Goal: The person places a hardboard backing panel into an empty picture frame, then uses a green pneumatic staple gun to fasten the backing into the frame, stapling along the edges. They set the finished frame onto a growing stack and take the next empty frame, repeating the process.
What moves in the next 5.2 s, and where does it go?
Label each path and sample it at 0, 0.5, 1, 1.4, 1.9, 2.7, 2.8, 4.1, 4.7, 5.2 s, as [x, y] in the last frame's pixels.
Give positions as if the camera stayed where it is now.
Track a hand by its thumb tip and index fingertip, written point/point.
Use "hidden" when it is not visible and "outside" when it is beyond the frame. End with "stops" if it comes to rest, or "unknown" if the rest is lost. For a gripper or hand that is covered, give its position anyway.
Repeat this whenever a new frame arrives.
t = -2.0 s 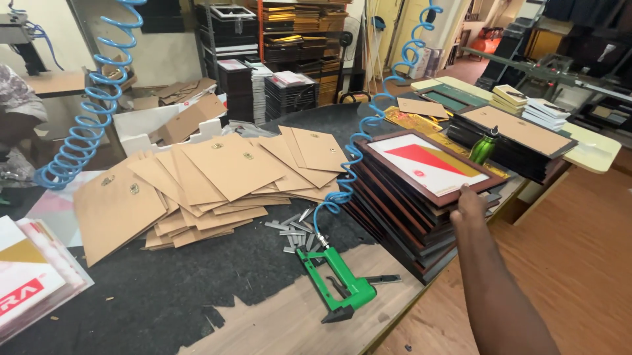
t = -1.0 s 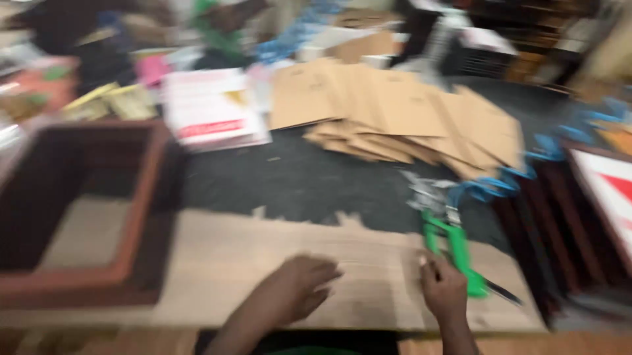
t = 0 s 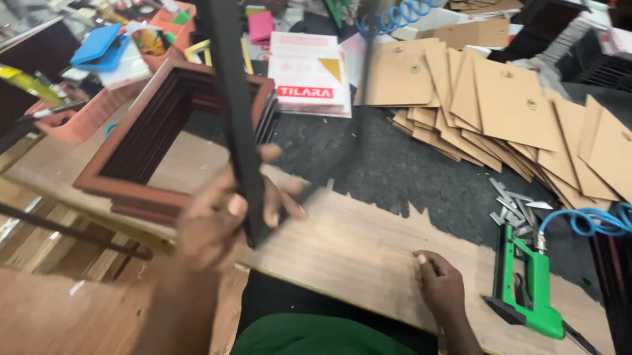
brown picture frame with black back: [286, 104] [376, 224] [362, 228] [362, 228] [362, 228] [362, 228] [362, 228] [359, 220] [368, 227] [367, 220]
TILARA plastic sheet with gold triangle: [306, 69] [306, 69] [306, 69] [316, 70] [316, 68] [384, 216] [375, 223] [361, 218] [371, 226] [370, 217]
hardboard backing panel with brass hangers: [515, 103] [515, 103] [515, 103] [515, 103] [515, 103] [515, 103] [515, 103] [515, 103] [515, 103] [536, 129]
left hand: [242, 199]/[278, 153] [309, 236]/[316, 226] [338, 108]/[338, 94] [343, 109]/[348, 106] [340, 100]/[347, 98] [315, 245]/[316, 232] [307, 240]/[311, 233] [312, 219]/[311, 202] [327, 230]/[315, 202] [321, 226]/[313, 203]
right hand: [423, 257]/[418, 254] [425, 260]/[424, 247] [436, 254]/[433, 250] [432, 258]/[428, 255] [428, 259]/[424, 256] [419, 251]/[434, 232] [412, 252]/[425, 230] [386, 253]/[397, 236] [489, 153]/[481, 154] [512, 163]/[517, 161]

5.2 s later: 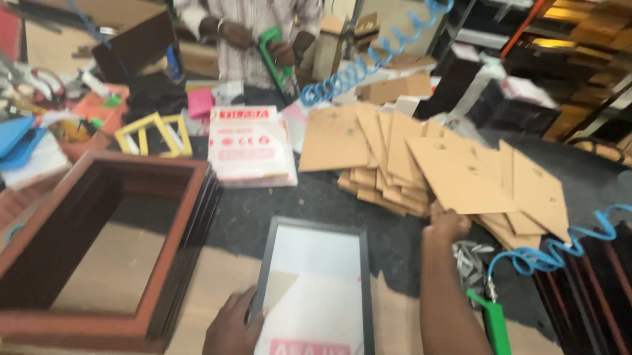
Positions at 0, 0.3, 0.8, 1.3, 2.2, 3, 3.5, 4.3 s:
brown picture frame with black back: [314, 296] [311, 296] [314, 303] [316, 296] [318, 297] [326, 302] [324, 307] [329, 300]
TILARA plastic sheet with gold triangle: [314, 294] [313, 295] [306, 353] hidden hidden hidden hidden hidden
hardboard backing panel with brass hangers: [460, 175] [461, 186] [334, 259] [312, 300] [315, 302] [322, 311] [314, 315] [322, 308]
green pneumatic staple gun: [492, 320] [492, 320] [492, 320] [492, 320] [484, 334] [287, 339] [298, 272] [306, 210]
left hand: [265, 309]/[255, 282] [256, 299]/[255, 276] [258, 299]/[260, 285] [258, 296]/[262, 283] [284, 303]/[274, 273] [261, 342]/[266, 319] [276, 347]/[265, 316] [279, 344]/[269, 316]
right hand: [450, 204]/[454, 201] [489, 252]/[486, 247] [392, 199]/[384, 198] [370, 228]/[371, 215] [491, 330]/[498, 322] [317, 335]/[316, 306] [326, 272]/[328, 247] [325, 219]/[325, 195]

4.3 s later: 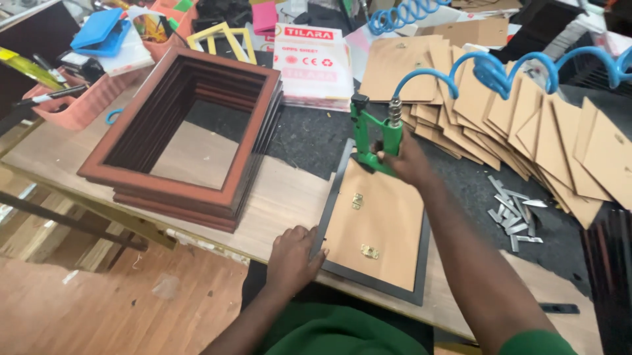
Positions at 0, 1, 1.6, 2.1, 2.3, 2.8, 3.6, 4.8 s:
brown picture frame with black back: [378, 223] [392, 231] [393, 237] [391, 242] [385, 249] [382, 214] [383, 228] [381, 227]
hardboard backing panel with brass hangers: [378, 223] [392, 231] [393, 237] [391, 242] [385, 249] [382, 214] [383, 228] [381, 227]
green pneumatic staple gun: [376, 136] [357, 205] [382, 169] [378, 227] [427, 255] [544, 285] [383, 229] [385, 145]
left hand: [326, 253]/[319, 230] [308, 219]/[309, 215] [311, 221]/[311, 220] [357, 180]/[360, 164] [365, 196]/[367, 180] [349, 164]/[339, 155] [327, 251]/[325, 231] [330, 253]/[327, 229]
right hand: [379, 156]/[383, 134] [364, 215]/[368, 195] [384, 180]/[390, 160] [371, 235]/[377, 216] [412, 255]/[418, 236] [509, 282]/[543, 271] [387, 246]/[389, 227] [392, 165]/[398, 146]

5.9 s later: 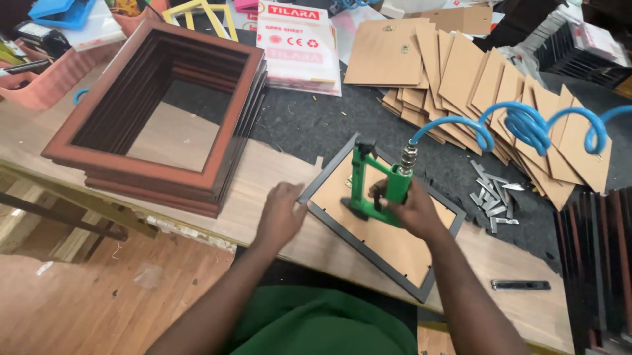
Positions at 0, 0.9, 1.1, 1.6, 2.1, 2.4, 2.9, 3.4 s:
brown picture frame with black back: [382, 217] [383, 214] [384, 218] [384, 217] [381, 216] [384, 213] [383, 216] [409, 212]
hardboard backing panel with brass hangers: [382, 222] [383, 214] [384, 218] [384, 217] [381, 216] [384, 213] [383, 216] [410, 211]
green pneumatic staple gun: [377, 187] [352, 182] [376, 156] [379, 137] [472, 221] [496, 265] [499, 260] [499, 260]
left hand: [308, 206]/[308, 193] [302, 199]/[309, 188] [302, 198]/[309, 188] [302, 199]/[308, 189] [306, 199]/[309, 190] [310, 199]/[312, 186] [328, 189]/[322, 166] [344, 173]/[334, 161]
right hand: [378, 205]/[380, 186] [356, 200]/[363, 180] [375, 177]/[384, 157] [378, 158]/[388, 136] [480, 228]/[482, 211] [507, 256]/[501, 253] [429, 248]/[450, 233] [504, 250]/[503, 238]

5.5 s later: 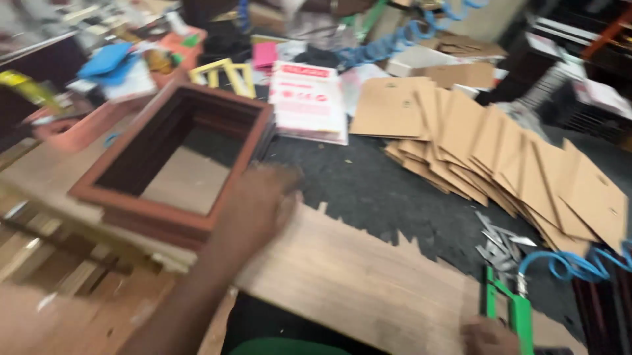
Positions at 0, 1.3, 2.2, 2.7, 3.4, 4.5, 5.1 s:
brown picture frame with black back: [176, 150] [358, 260] stops
TILARA plastic sheet with CE markings: [306, 97] [306, 97] [307, 101] [334, 62] [366, 259] [356, 248] [359, 249]
left hand: [296, 205]/[290, 190] [301, 248]/[304, 251] [326, 135]/[340, 129] [330, 100]/[339, 87] [290, 258]/[295, 248] [304, 247]/[308, 235] [305, 238]/[304, 238]

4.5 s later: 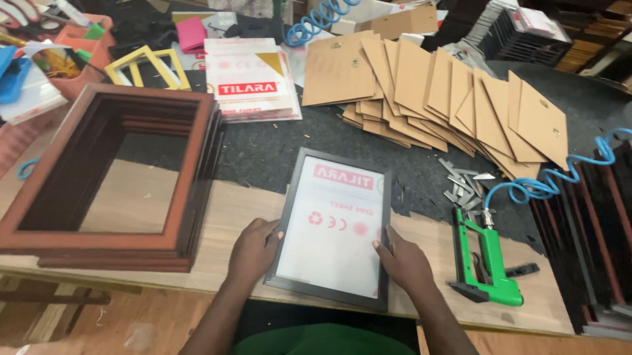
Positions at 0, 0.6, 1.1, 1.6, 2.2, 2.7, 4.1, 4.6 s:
brown picture frame with black back: [333, 227] [333, 231] [331, 228] [335, 233] [336, 234] [331, 227] [347, 226] [348, 235]
TILARA plastic sheet with CE markings: [333, 227] [336, 227] [331, 219] [334, 226] [294, 222] hidden hidden hidden
hardboard backing panel with brass hangers: [340, 70] [340, 70] [338, 71] [349, 123] [346, 229] [330, 229] [341, 231] [339, 239]
green pneumatic staple gun: [483, 261] [483, 261] [483, 261] [483, 261] [483, 261] [483, 261] [316, 233] [330, 183]
left hand: [279, 235]/[281, 221] [278, 225]/[277, 225] [276, 229]/[275, 229] [278, 230]/[276, 229] [278, 225]/[276, 223] [276, 226]/[273, 223] [286, 265]/[282, 238] [286, 266]/[282, 238]
right hand: [375, 247]/[387, 227] [393, 145]/[388, 149] [362, 95]/[370, 100] [400, 145]/[393, 141] [384, 291]/[400, 262] [429, 266]/[429, 251] [325, 250]/[330, 222] [336, 196]/[338, 173]

